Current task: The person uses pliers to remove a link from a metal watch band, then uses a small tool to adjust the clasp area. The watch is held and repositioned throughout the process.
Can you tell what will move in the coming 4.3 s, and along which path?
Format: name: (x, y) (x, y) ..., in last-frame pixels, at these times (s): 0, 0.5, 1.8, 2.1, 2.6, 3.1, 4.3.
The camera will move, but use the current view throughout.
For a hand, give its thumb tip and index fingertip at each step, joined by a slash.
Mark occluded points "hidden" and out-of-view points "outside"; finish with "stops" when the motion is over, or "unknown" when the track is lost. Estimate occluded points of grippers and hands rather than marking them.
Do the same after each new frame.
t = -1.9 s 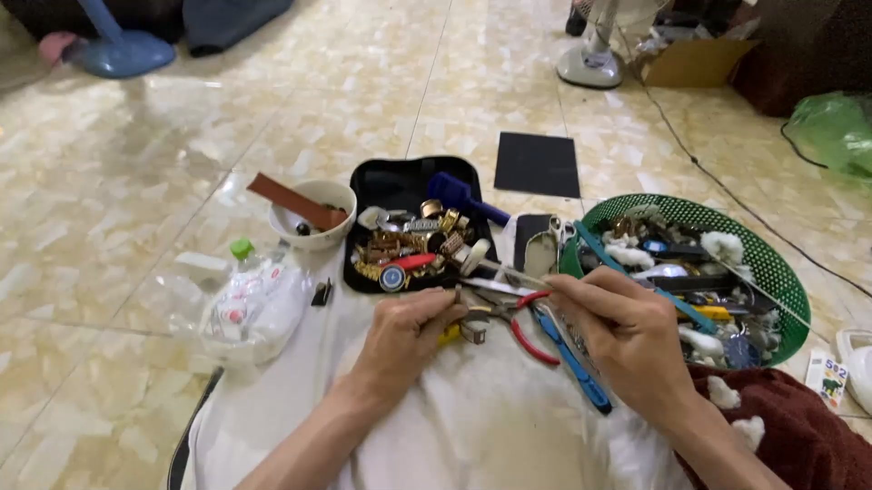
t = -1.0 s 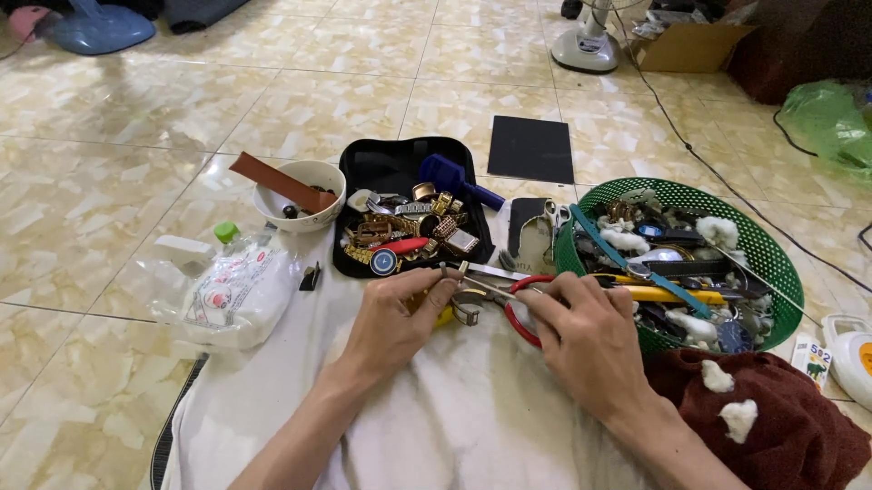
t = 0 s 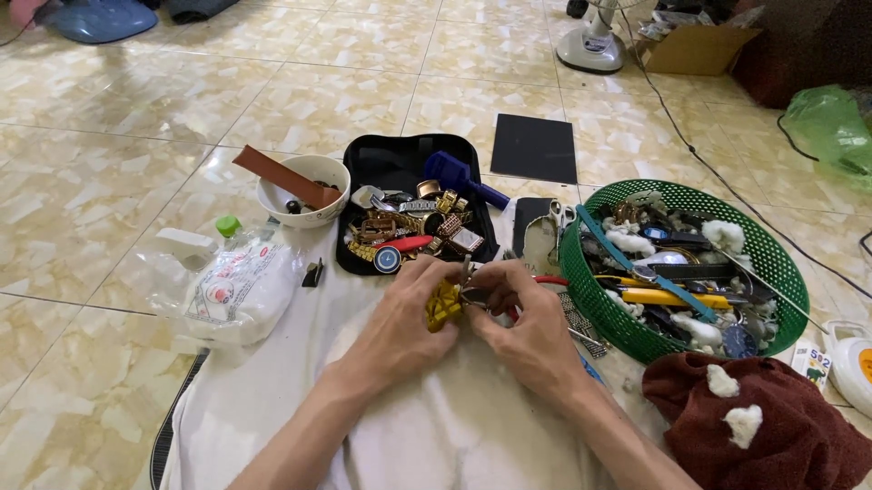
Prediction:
left hand: (449, 327)/(467, 270) (450, 328)/(469, 270) (456, 321)/(465, 273) (460, 320)/(465, 273) (469, 315)/(473, 271) (457, 295)/(461, 286) (447, 284)/(463, 266)
right hand: (466, 317)/(473, 282) (466, 315)/(465, 292) (468, 310)/(474, 306) (471, 297)/(478, 293) (487, 281)/(480, 292) (452, 319)/(464, 288) (505, 262)/(483, 273)

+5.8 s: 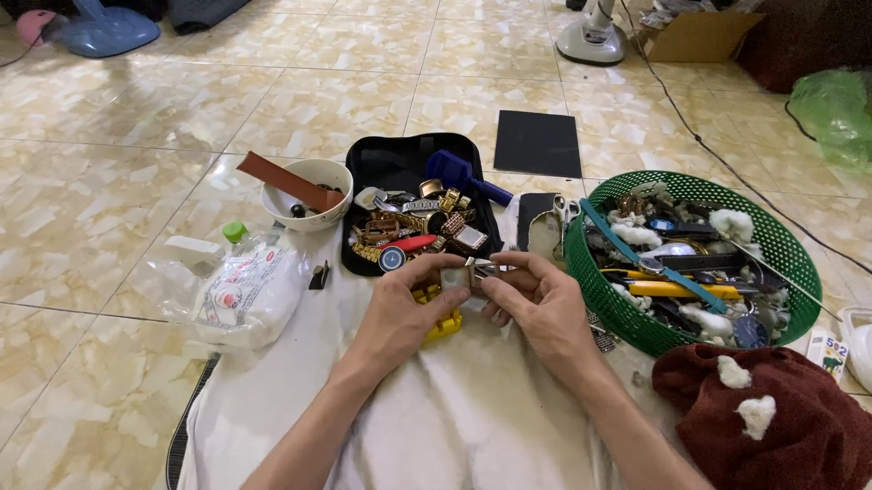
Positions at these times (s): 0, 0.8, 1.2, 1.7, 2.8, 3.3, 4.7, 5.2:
metal-band wristwatch: (463, 276) (468, 276) (468, 280) (468, 276) (421, 263) (423, 264) (343, 255) (335, 249)
yellow watch band holder block: (440, 317) (440, 317) (440, 317) (440, 317) (408, 289) (407, 286) (384, 268) (377, 286)
left hand: (470, 297)/(464, 265) (467, 290)/(462, 263) (464, 291)/(458, 275) (467, 286)/(463, 276) (437, 260)/(431, 254) (430, 263)/(428, 255) (347, 257)/(346, 251) (336, 254)/(334, 248)
right hand: (491, 286)/(493, 257) (506, 274)/(502, 260) (508, 282)/(505, 273) (502, 282)/(499, 273) (470, 305)/(452, 290) (493, 302)/(502, 281) (459, 327)/(464, 302) (460, 321)/(465, 299)

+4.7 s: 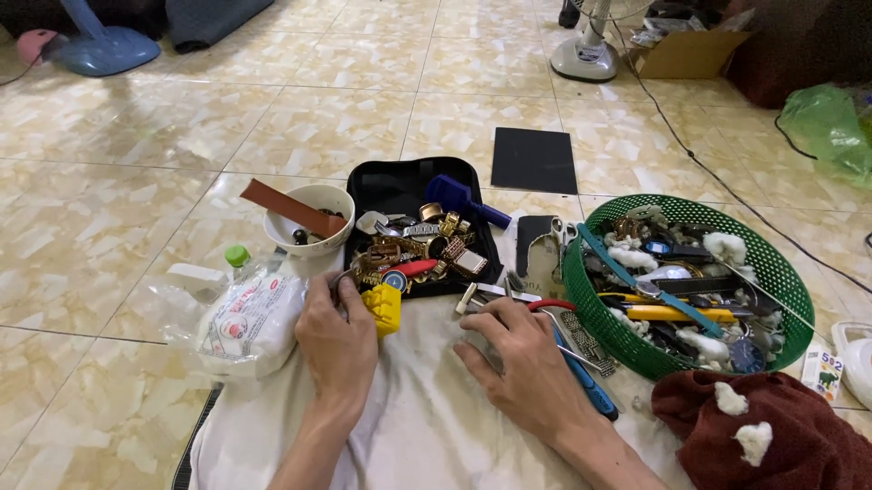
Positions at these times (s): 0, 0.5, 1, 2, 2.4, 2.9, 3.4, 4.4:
metal-band wristwatch: (342, 282) (334, 276) (347, 278) (442, 295) (441, 295) (462, 295) (468, 301) (452, 302)
yellow watch band holder block: (383, 308) (372, 335) stops
left hand: (345, 284)/(345, 277) (335, 282)/(333, 275) (348, 280)/(346, 272) (449, 298)/(453, 291) (448, 296)/(446, 293) (459, 303)/(454, 275) (452, 311)/(448, 294) (467, 319)/(449, 286)
right hand: (458, 353)/(462, 328) (458, 348)/(463, 325) (455, 347)/(461, 324) (460, 397)/(475, 380) (453, 360)/(484, 361) (490, 283)/(478, 307) (499, 316)/(481, 283) (486, 314)/(486, 286)

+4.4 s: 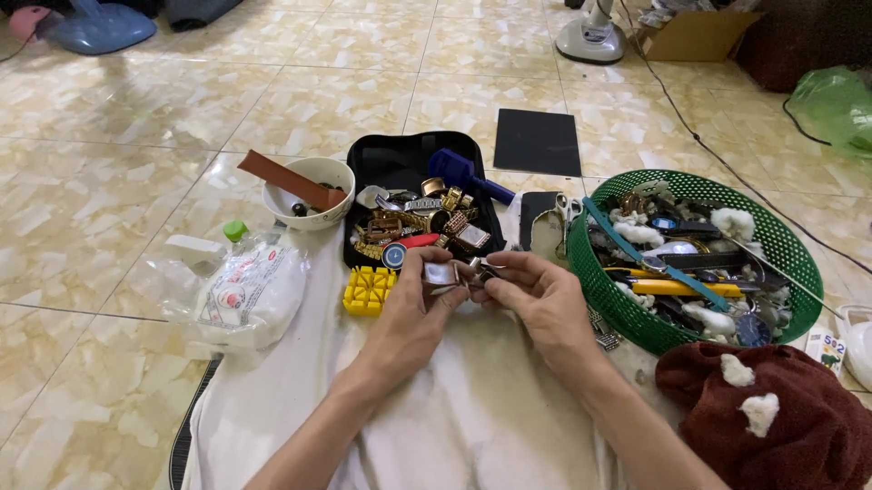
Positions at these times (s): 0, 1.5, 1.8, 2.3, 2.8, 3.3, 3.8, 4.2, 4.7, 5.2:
metal-band wristwatch: (454, 275) (459, 271) (461, 275) (455, 278) (456, 279) (464, 274) stops
left hand: (469, 290)/(452, 258) (471, 305)/(455, 243) (472, 309)/(459, 248) (474, 310)/(453, 254) (473, 313)/(453, 259) (469, 301)/(457, 253) (450, 288)/(458, 265) (457, 289)/(461, 261) (473, 295)/(456, 269) (461, 289)/(448, 270)
right hand: (488, 287)/(489, 259) (479, 280)/(483, 271) (483, 281)/(485, 276) (474, 290)/(474, 283) (472, 290)/(472, 283) (487, 278)/(489, 271) (497, 270)/(498, 263) (494, 277)/(494, 268) (491, 276)/(493, 268) (485, 285)/(482, 276)

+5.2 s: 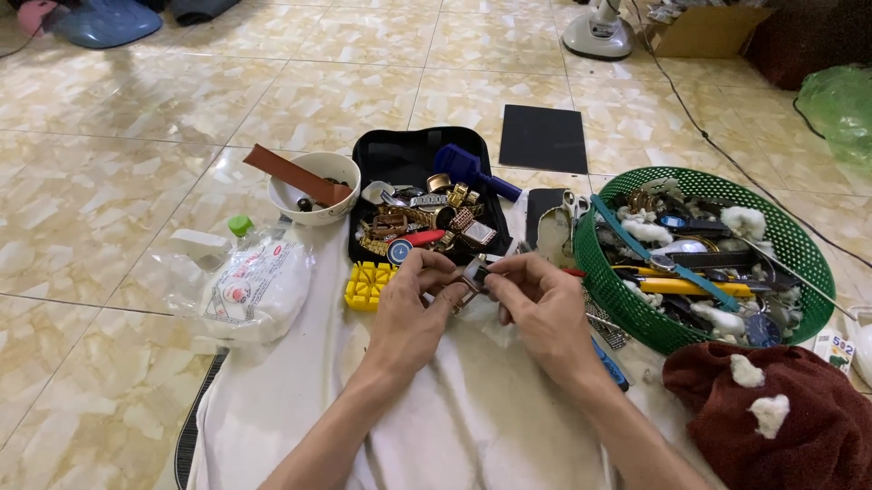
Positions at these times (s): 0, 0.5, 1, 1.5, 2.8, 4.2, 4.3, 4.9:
metal-band wristwatch: (474, 275) (473, 274) (474, 273) (474, 271) (461, 294) stops
small watchmaker's hammer: hidden hidden hidden hidden (514, 280) (512, 234) (519, 239) (513, 229)
red-handled pliers: (571, 274) (571, 274) (571, 274) hidden (527, 293) (511, 247) (515, 272) (515, 248)
left hand: (466, 286)/(453, 267) (467, 286)/(454, 268) (464, 285)/(451, 266) (457, 283)/(459, 262) (467, 311)/(465, 279) stops
right hand: (489, 282)/(486, 273) (488, 280)/(484, 270) (487, 281)/(485, 268) (502, 268)/(496, 251) (510, 294)/(518, 276) (502, 238)/(519, 232) (505, 248)/(519, 234) (499, 268)/(501, 262)

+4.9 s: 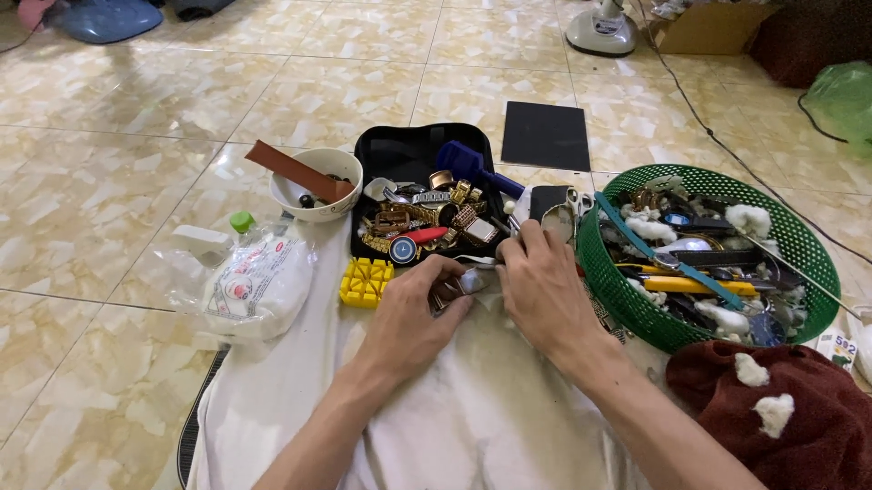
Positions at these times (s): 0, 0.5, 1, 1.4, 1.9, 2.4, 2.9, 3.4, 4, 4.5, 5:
metal-band wristwatch: (459, 286) (459, 287) (444, 283) (438, 287) (444, 285) (444, 285) (439, 282) (443, 283) (430, 279) (441, 280) (437, 283)
small watchmaker's hammer: (516, 226) (568, 284) stops
red-handled pliers: (518, 245) (515, 246) (510, 265) (512, 267) (463, 214) (435, 212) stops
silver tweezers: (480, 261) (488, 237) (471, 273) (468, 281) (468, 281) (468, 278) (468, 276) (460, 251) (466, 259) (465, 199) (453, 197)
left hand: (470, 302)/(464, 272) (468, 303)/(464, 273) (464, 294)/(458, 264) (460, 285)/(460, 274) (461, 281)/(466, 277) (461, 281)/(463, 278) (461, 277)/(464, 276) (457, 277)/(464, 275) (457, 274)/(452, 266) (457, 284)/(460, 269) (454, 286)/(460, 267)
right hand: (501, 265)/(504, 259) (515, 247)/(518, 240) (485, 289)/(496, 270) (485, 299)/(507, 305) (466, 251)/(476, 243) (465, 241)/(479, 242) (489, 267)/(494, 266) (457, 248)/(454, 239) (492, 273)/(485, 261) (479, 215)/(469, 188) (505, 280)/(511, 258)

